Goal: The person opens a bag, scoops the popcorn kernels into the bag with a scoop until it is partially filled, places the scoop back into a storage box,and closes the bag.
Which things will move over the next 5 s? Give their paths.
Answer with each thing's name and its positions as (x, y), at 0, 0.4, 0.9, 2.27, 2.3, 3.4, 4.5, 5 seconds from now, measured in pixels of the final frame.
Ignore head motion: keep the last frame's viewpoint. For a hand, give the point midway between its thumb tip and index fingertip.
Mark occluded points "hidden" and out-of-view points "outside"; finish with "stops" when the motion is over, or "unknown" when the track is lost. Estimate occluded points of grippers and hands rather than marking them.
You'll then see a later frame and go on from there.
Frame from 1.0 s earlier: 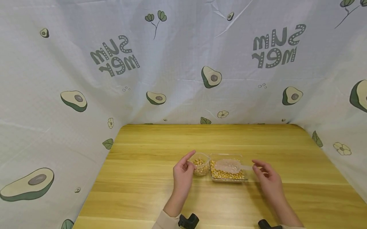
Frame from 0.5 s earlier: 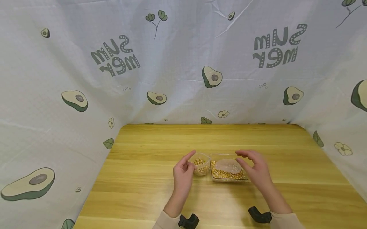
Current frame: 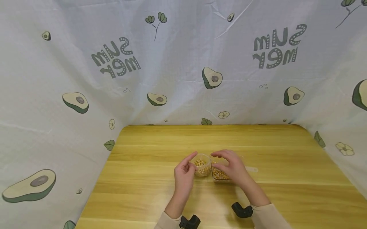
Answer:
right hand: (220, 161) (217, 160) (218, 159) (216, 158) (215, 158) (208, 159) (214, 160) (207, 159)

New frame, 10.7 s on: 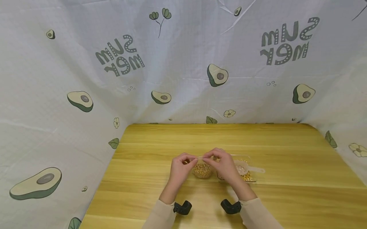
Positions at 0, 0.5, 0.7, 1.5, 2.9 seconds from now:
right hand: (210, 160) (212, 160) (212, 160) (218, 160) (220, 157)

